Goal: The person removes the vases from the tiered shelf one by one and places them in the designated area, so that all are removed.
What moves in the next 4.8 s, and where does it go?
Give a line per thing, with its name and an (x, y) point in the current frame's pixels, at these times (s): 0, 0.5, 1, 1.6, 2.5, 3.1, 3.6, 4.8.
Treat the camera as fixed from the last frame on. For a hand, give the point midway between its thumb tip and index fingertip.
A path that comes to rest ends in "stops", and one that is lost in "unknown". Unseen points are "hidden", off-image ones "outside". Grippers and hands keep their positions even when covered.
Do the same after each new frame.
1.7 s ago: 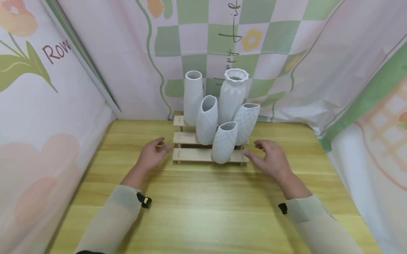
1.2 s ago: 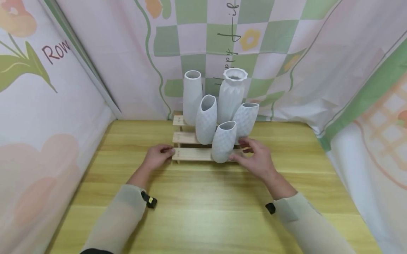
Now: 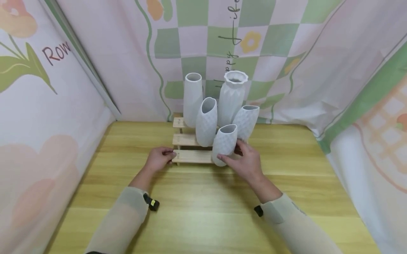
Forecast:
white diamond-textured vase: (225, 145) (230, 148) (240, 149) (253, 149) (267, 141) (271, 137) (269, 133) (269, 132)
right hand: (233, 149) (238, 152) (248, 155) (261, 153) (274, 146) (276, 140) (276, 136) (276, 134)

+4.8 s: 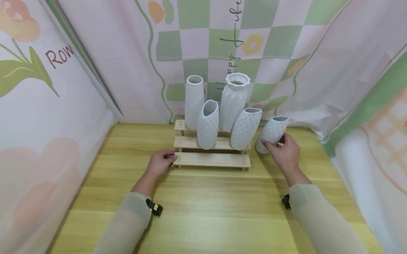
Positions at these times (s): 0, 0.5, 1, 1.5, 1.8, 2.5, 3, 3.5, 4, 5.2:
white diamond-textured vase: (245, 128) (245, 128) (245, 128) (245, 128) (245, 128) (245, 128) (245, 128) (246, 128) (246, 129) (255, 136)
right hand: (279, 137) (282, 137) (286, 139) (281, 141) (273, 142) (258, 139) (251, 135) (251, 134) (250, 134) (259, 142)

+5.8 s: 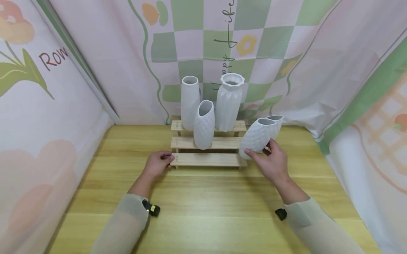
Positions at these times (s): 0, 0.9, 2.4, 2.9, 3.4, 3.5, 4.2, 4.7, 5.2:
white diamond-textured vase: (257, 138) (266, 143) (285, 146) (287, 144) (288, 141) (288, 141) (288, 137) stops
right hand: (260, 144) (270, 148) (288, 151) (292, 148) (293, 145) (293, 145) (294, 140) stops

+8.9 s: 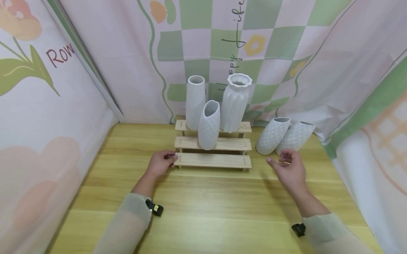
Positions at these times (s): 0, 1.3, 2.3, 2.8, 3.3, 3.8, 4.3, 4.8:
right hand: (283, 155) (254, 151) (245, 146) (239, 144) (232, 141) (225, 138) (219, 135) (217, 133)

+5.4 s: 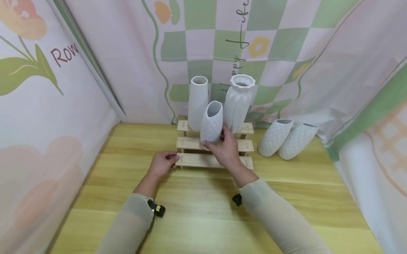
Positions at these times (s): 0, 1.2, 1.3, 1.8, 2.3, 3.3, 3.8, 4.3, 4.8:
white diamond-textured vase: (211, 126) (214, 131) (215, 132) (217, 136) (221, 141) (234, 146) (240, 148) (247, 150) (253, 151)
right hand: (218, 133) (221, 138) (221, 138) (224, 142) (227, 148) (241, 153) (246, 155) (253, 157) (259, 158)

